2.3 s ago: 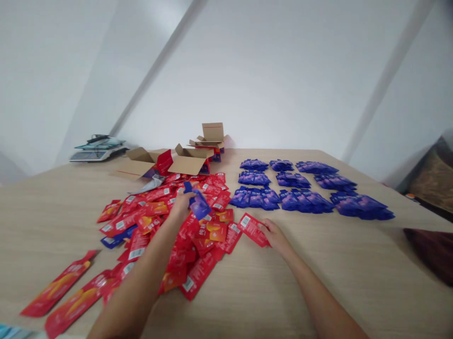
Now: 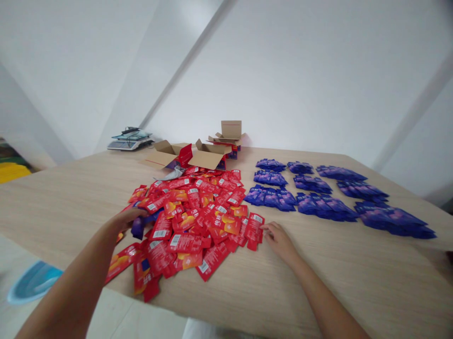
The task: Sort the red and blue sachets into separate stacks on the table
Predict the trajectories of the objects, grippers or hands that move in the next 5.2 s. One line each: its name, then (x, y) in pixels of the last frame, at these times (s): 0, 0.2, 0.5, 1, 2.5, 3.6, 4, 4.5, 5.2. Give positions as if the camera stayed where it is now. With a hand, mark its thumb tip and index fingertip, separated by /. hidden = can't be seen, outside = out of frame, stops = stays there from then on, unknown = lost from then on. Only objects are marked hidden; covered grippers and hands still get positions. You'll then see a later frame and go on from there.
blue sachet: (138, 229) (135, 228) hidden hidden (261, 195) (259, 195) (262, 193) (260, 194) hidden
blue sachet: (151, 219) (151, 219) hidden hidden (274, 194) (272, 196) (272, 196) (271, 196) hidden
right hand: (267, 234)/(260, 230) (267, 234)/(260, 229) (267, 234)/(259, 228) (255, 227)/(268, 198) (288, 194)/(288, 191) (281, 198)/(282, 195) stops

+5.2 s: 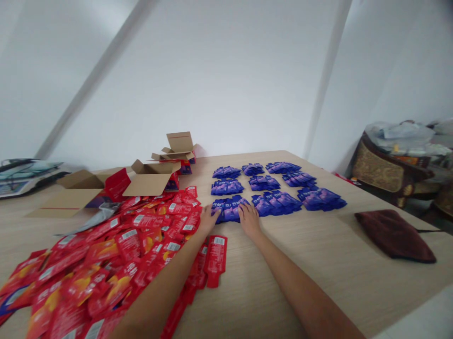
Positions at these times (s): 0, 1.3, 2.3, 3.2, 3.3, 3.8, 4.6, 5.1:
bunch of red sachets: hidden hidden hidden hidden hidden hidden (227, 259) (241, 251)
left hand: (219, 212)/(214, 204) (233, 225)/(224, 205) (229, 223)/(220, 205) (225, 253)/(220, 234) (225, 251)/(218, 231) (196, 225)/(192, 210) (180, 215)/(183, 207) (234, 234)/(235, 232)
right hand: (240, 210)/(240, 205) (242, 207)/(240, 203) (244, 207)/(241, 204) (244, 208)/(245, 203) (244, 209)/(245, 203) (221, 231)/(217, 221) (245, 278)/(227, 257) (250, 246)/(246, 238)

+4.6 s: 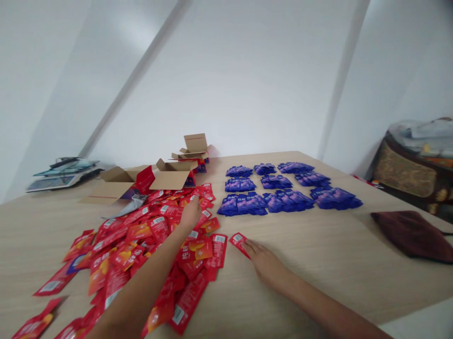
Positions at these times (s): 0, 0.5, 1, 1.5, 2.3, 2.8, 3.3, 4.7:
bunch of red sachets: (241, 245) (255, 238) (262, 222) (264, 224) (251, 252) (258, 224) (264, 225) (256, 224)
left hand: (200, 205)/(202, 198) (248, 222)/(249, 222) (232, 218)/(231, 213) (204, 217)/(203, 215) (243, 226)/(243, 229) (212, 233)/(211, 221) unknown
right hand: (258, 262)/(241, 243) (263, 233)/(259, 227) (259, 223)/(256, 220) (258, 224)/(257, 223) (251, 254)/(246, 249) (256, 230)/(258, 214) (260, 224)/(260, 218) (261, 231)/(254, 227)

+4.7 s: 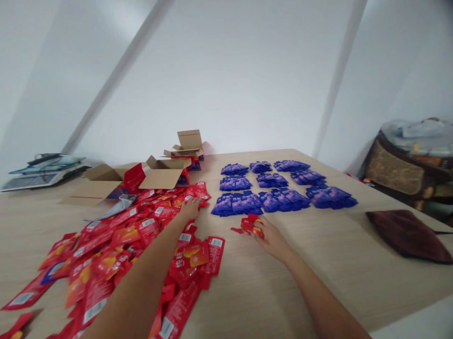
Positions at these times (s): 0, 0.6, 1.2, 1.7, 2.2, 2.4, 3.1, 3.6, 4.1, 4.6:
bunch of red sachets: (251, 226) (256, 225) (256, 231) (255, 234) (254, 228) (255, 227) (248, 235) (247, 232) stops
left hand: (197, 210)/(203, 200) (234, 210)/(236, 209) (249, 232)/(247, 215) (245, 241)/(245, 218) (255, 238)/(251, 221) (256, 236)/(251, 227) (245, 231)/(243, 223) (239, 226)/(238, 221) (250, 235)/(247, 225) (250, 241)/(245, 224)
right hand: (256, 234)/(249, 229) (261, 222)/(262, 214) (254, 230)/(262, 208) (251, 237)/(257, 217) (250, 232)/(256, 216) (254, 226)/(255, 217) (254, 225)/(250, 225) (258, 223)/(254, 221) (263, 219)/(256, 216) (257, 223)/(253, 218)

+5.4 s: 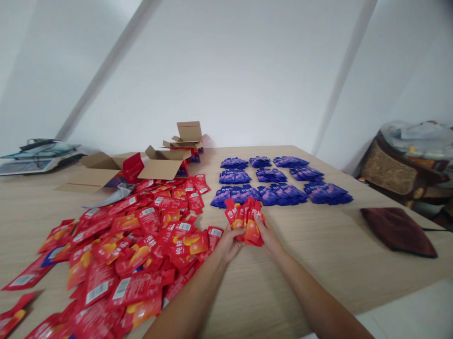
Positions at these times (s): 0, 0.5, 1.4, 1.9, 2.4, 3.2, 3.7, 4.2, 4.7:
bunch of red sachets: (246, 222) (246, 220) (246, 217) (250, 221) (252, 227) (254, 224) (251, 231) (252, 225) (253, 226)
left hand: (247, 231)/(243, 216) (245, 227)/(240, 215) (244, 227)/(237, 214) (252, 229)/(247, 215) (253, 246)/(248, 226) (197, 206)/(196, 205) (210, 207)/(214, 205) (212, 205)/(209, 198) (186, 201)/(189, 199)
right hand: (255, 216)/(250, 213) (259, 215)/(257, 212) (263, 211)/(258, 208) (257, 217)/(261, 206) (250, 236)/(250, 216) (251, 228)/(251, 218) (249, 237)/(246, 224) (251, 227)/(250, 218) (253, 226)/(251, 217)

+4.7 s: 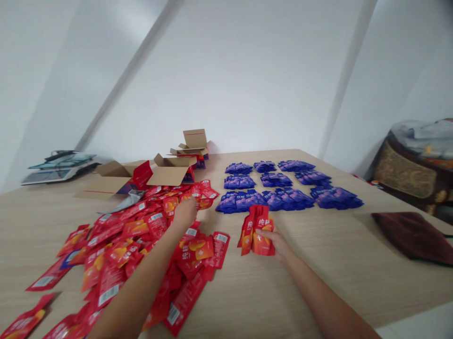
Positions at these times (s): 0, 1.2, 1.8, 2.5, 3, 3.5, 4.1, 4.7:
left hand: (193, 206)/(195, 204) (217, 198)/(214, 190) unknown
right hand: (257, 231)/(256, 222) (260, 223)/(258, 216) (262, 225)/(259, 218) (266, 225)/(264, 215) (253, 226)/(260, 210) (256, 217)/(255, 215) (257, 222)/(253, 218) (260, 219)/(257, 219)

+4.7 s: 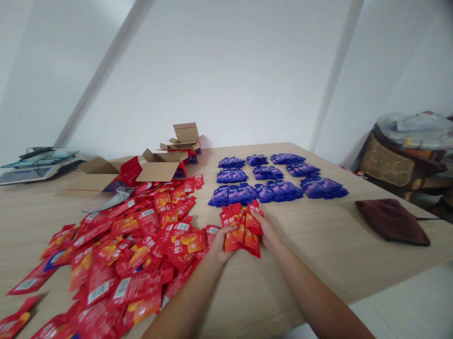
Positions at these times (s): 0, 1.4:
left hand: (238, 228)/(242, 222) (232, 223)/(233, 218)
right hand: (250, 211)/(248, 212) (239, 224)/(243, 222)

